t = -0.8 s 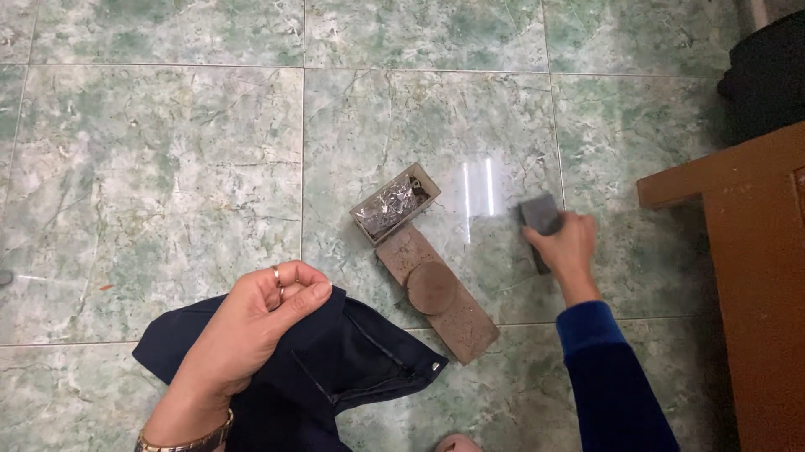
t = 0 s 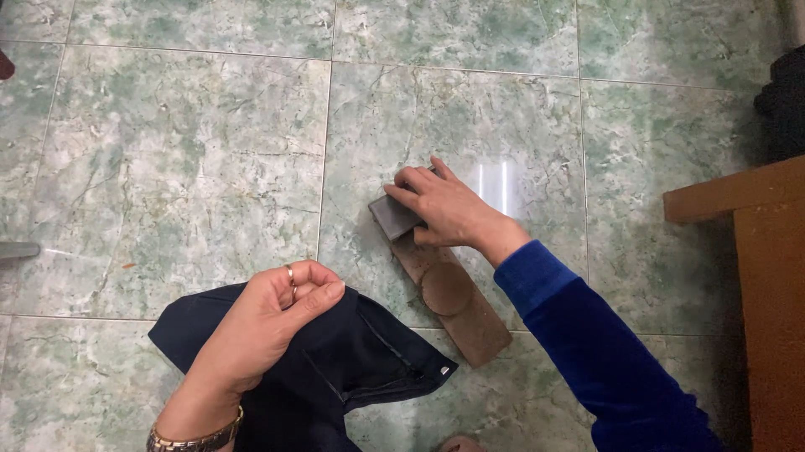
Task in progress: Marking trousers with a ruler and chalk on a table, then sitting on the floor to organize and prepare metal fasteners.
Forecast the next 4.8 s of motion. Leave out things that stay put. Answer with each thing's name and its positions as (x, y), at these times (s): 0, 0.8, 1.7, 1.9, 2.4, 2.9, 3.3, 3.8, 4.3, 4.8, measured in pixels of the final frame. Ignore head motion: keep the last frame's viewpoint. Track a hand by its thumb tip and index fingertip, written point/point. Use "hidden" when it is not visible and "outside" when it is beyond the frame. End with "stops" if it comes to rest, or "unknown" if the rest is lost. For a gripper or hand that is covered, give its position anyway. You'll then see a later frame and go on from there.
dark navy trousers: (314, 370) (313, 369) (312, 361) (317, 358) (339, 358) (331, 363) (329, 363) (348, 367) outside hidden
gray rectangular box lid: (405, 210) (406, 211) (420, 203) (420, 203) (420, 203) (423, 211) (519, 293) outside hidden hidden
small box of metal fasteners: (400, 229) (400, 229) (400, 229) (400, 229) (400, 229) (489, 248) (557, 325) outside hidden hidden
brown wooden block with round disc: (449, 295) (449, 295) (447, 287) (469, 295) (721, 322) (755, 348) stops
left hand: (335, 293)/(342, 299) (333, 296)/(341, 301) (335, 293)/(343, 303) (332, 297)/(338, 317) (340, 294)/(345, 310) (343, 302)/(347, 319) (346, 298)/(351, 313) (369, 298)/(366, 327) (465, 279)/(390, 355) unknown
right hand: (423, 235)/(388, 190) (398, 254)/(387, 196) (415, 307)/(462, 244) (447, 324)/(482, 263) (683, 322)/(733, 329) (457, 218)/(431, 177) (513, 331)/(546, 292) outside (683, 419)/(633, 393) outside/(646, 325)

